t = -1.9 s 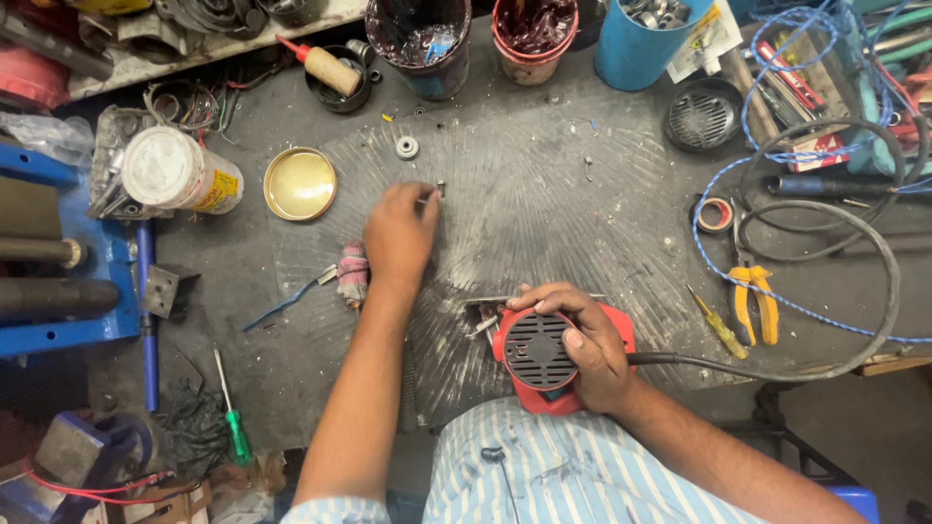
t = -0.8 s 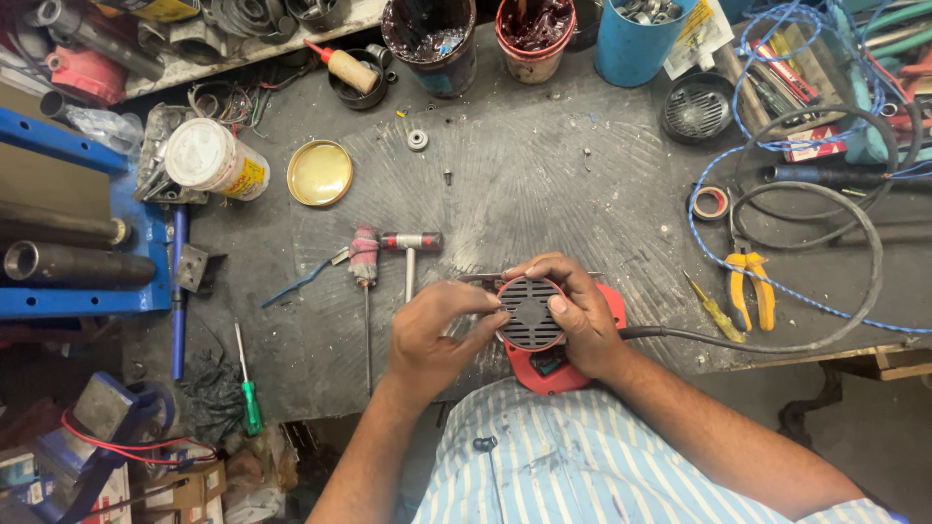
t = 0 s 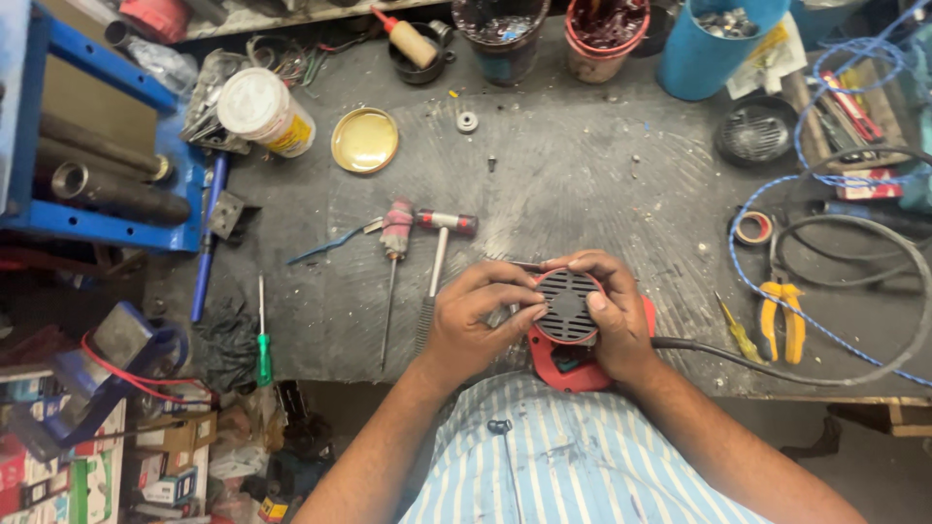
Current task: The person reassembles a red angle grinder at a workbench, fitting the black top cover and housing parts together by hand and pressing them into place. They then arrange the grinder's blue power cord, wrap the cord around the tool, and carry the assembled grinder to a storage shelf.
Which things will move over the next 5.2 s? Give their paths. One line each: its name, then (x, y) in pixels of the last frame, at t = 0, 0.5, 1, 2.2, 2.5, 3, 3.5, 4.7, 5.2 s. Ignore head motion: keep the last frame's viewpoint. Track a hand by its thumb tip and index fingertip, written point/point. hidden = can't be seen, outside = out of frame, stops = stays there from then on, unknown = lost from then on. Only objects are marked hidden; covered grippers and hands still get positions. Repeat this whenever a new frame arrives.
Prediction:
screwdriver with pink cloth-wrapped handle: (395, 246) (395, 246) (395, 246) (395, 246) (395, 246) (395, 246) (398, 235) (394, 296) (416, 304)
left hand: (546, 312)/(537, 295) (537, 313)/(540, 280) (541, 312)/(540, 295) (545, 310)/(537, 294) (544, 323)/(535, 288) (464, 269)/(461, 243) (416, 241)/(374, 193) (488, 316)/(363, 200) (529, 330)/(393, 202)
right hand: (591, 296)/(572, 269) (591, 297)/(575, 270) (590, 299)/(572, 270) (591, 301)/(573, 271) (593, 300)/(572, 270) (592, 298)/(573, 269) (591, 298)/(570, 270) (527, 300)/(568, 219) (528, 297)/(566, 218)

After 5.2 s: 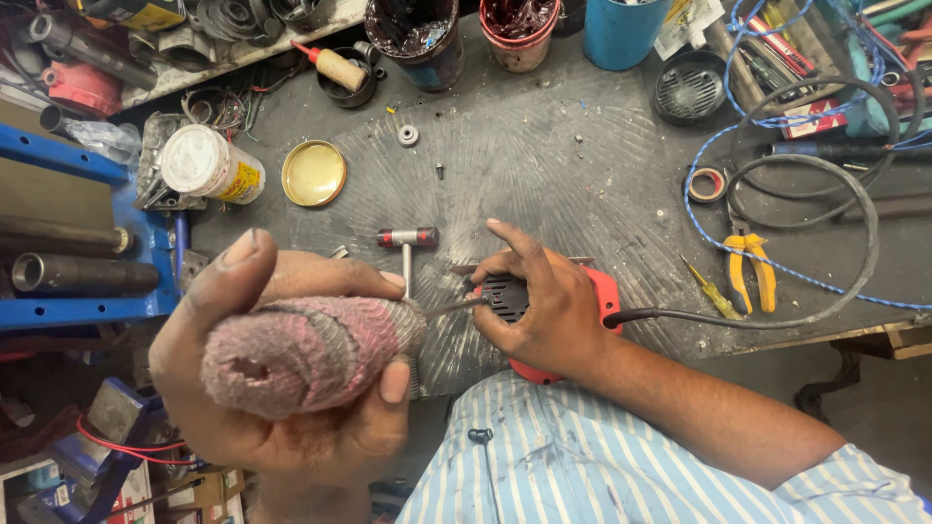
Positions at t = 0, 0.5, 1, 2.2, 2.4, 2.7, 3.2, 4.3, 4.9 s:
screwdriver with pink cloth-wrapped handle: (323, 349) (347, 308) (410, 318) hidden hidden hidden hidden (389, 257) (402, 327)
left hand: (407, 364)/(243, 267) (405, 357)/(269, 271) (330, 372)/(295, 227) (292, 239)/(352, 285) (366, 373)/(416, 383) (401, 226)/(421, 309) (298, 286)/(386, 301) (454, 325)/(414, 163) (454, 350)/(455, 318)
right hand: (480, 304)/(494, 221) (479, 304)/(491, 226) (475, 306)/(491, 228) (473, 299)/(482, 242) (474, 300)/(487, 243) (480, 310)/(494, 259) (473, 305)/(481, 244) (495, 346)/(536, 225) (501, 340)/(514, 252)

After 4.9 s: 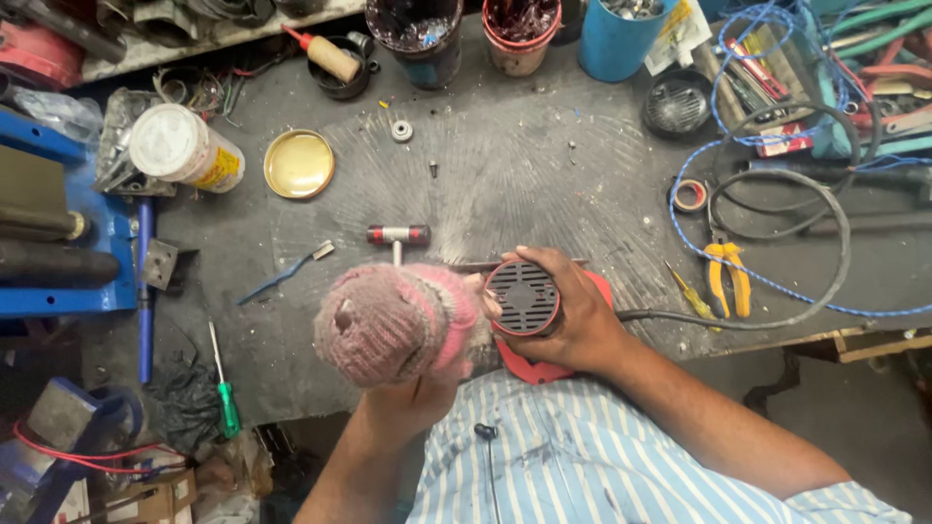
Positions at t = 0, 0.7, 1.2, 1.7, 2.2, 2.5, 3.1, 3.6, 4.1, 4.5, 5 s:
red corded power cutter: (543, 314) (535, 317) (539, 313) (540, 354) (576, 318) (550, 293) (544, 291) (547, 291) (545, 290) stops
screwdriver with pink cloth-wrapped handle: (408, 323) (408, 232) (378, 249) stops
round metal flange washer: (400, 130) (400, 130) (400, 130) (400, 130) (400, 130) (400, 130) (406, 144) (533, 328) stops
left hand: (460, 347)/(466, 314) (375, 250)/(374, 243) (426, 293)/(425, 266) (399, 369)/(437, 330) (461, 361)/(468, 341) (389, 170)/(398, 145) (426, 152)/(426, 127) (536, 351)/(542, 300) (525, 355)/(534, 306) (539, 346)/(531, 285) (480, 327)/(453, 277)
right hand: (500, 340)/(520, 251) (504, 337)/(550, 276) (552, 385)/(538, 348) (573, 300)/(564, 294) (604, 226)/(609, 229) (592, 218)/(588, 225) (617, 227)/(618, 205) (604, 316)/(625, 286) (554, 360)/(557, 314) (545, 362)/(547, 297) (539, 364)/(541, 309)

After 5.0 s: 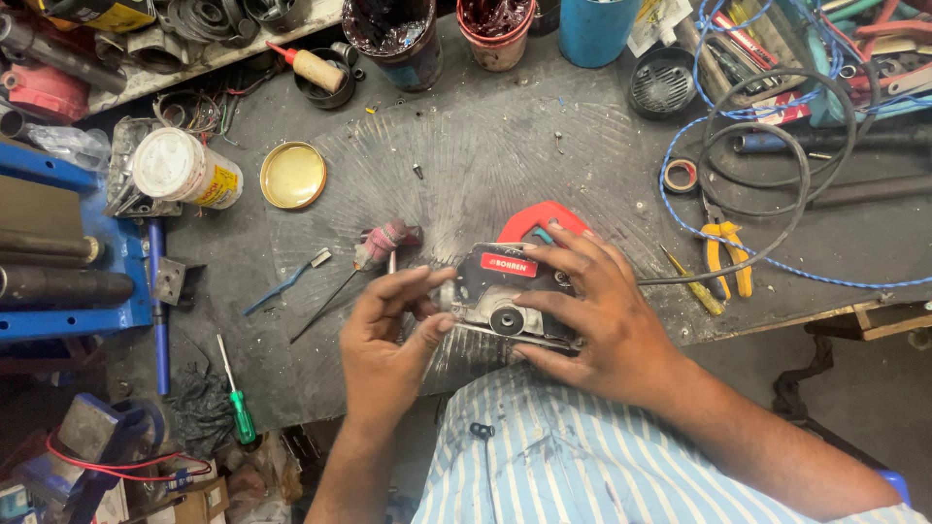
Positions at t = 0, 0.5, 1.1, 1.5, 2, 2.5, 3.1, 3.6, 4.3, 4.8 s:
left hand: (459, 321)/(431, 274) (486, 335)/(465, 287) (487, 334)/(469, 288) (483, 334)/(465, 288) (485, 335)/(467, 290) (493, 343)/(480, 308) (495, 343)/(482, 310) (513, 343)/(503, 325) (482, 315)/(464, 279) (482, 316)/(468, 283)
right hand: (523, 355)/(520, 300) (512, 338)/(514, 302) (506, 338)/(501, 296) (511, 349)/(508, 303) (508, 343)/(507, 300) (511, 342)/(511, 301) (512, 341)/(507, 297) (519, 357)/(528, 274) (510, 344)/(509, 299) (500, 338)/(525, 302)

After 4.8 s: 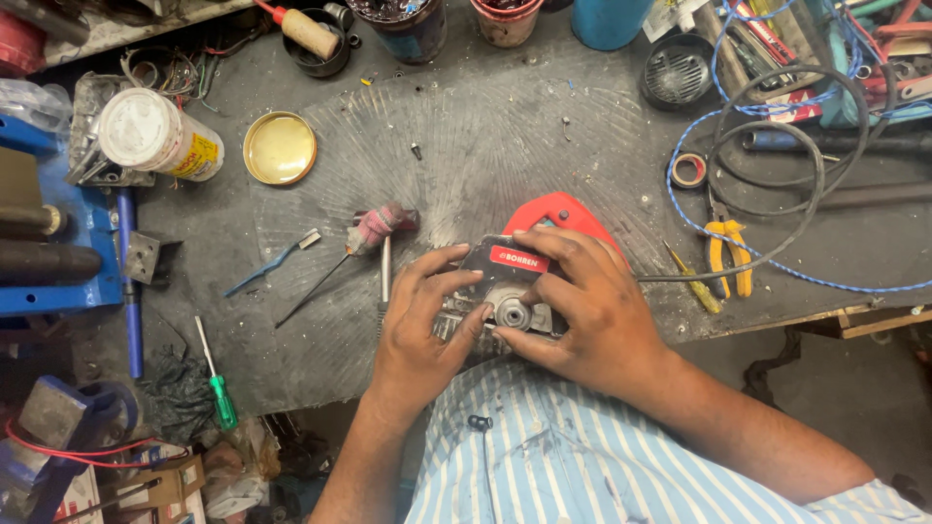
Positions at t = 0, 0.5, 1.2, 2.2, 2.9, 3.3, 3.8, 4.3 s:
red corded power cutter: (533, 274) (533, 274) (528, 278) (535, 271) (541, 276) (542, 284) (538, 292) (529, 289)
short metal bolt: (415, 150) (415, 150) (415, 150) (415, 158) (528, 327) hidden hidden hidden
left hand: (489, 312)/(475, 278) (509, 340)/(506, 308) (387, 193)/(382, 177) (420, 164)/(410, 147) (497, 347)/(521, 326) (496, 337)/(523, 302) (516, 335)/(517, 307) (532, 338)/(504, 309)
right hand: (507, 337)/(536, 301) (513, 355)/(525, 293) (512, 341)/(516, 302) (515, 341)/(517, 293) (519, 337)/(519, 294) (521, 341)/(525, 297) (518, 340)/(525, 298) (525, 343)/(518, 302)

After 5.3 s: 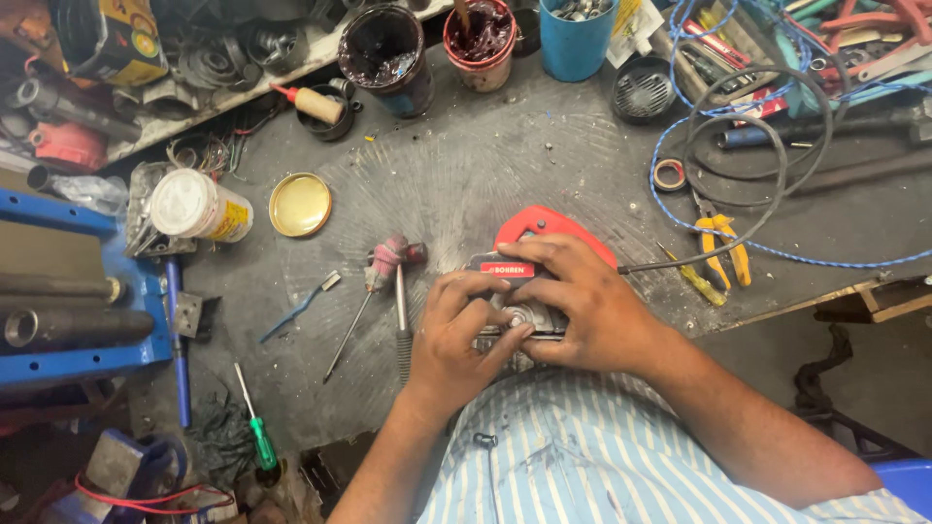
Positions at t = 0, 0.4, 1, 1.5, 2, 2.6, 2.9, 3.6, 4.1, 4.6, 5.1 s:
left hand: (529, 327)/(509, 314) (527, 321)/(498, 316) (529, 323)/(490, 324) (524, 336)/(510, 314) (532, 339)/(496, 316) (509, 334)/(499, 300) (515, 334)/(502, 319) (530, 324)/(521, 314) (528, 329)/(515, 308) (528, 323)/(516, 303) (521, 339)/(513, 339)

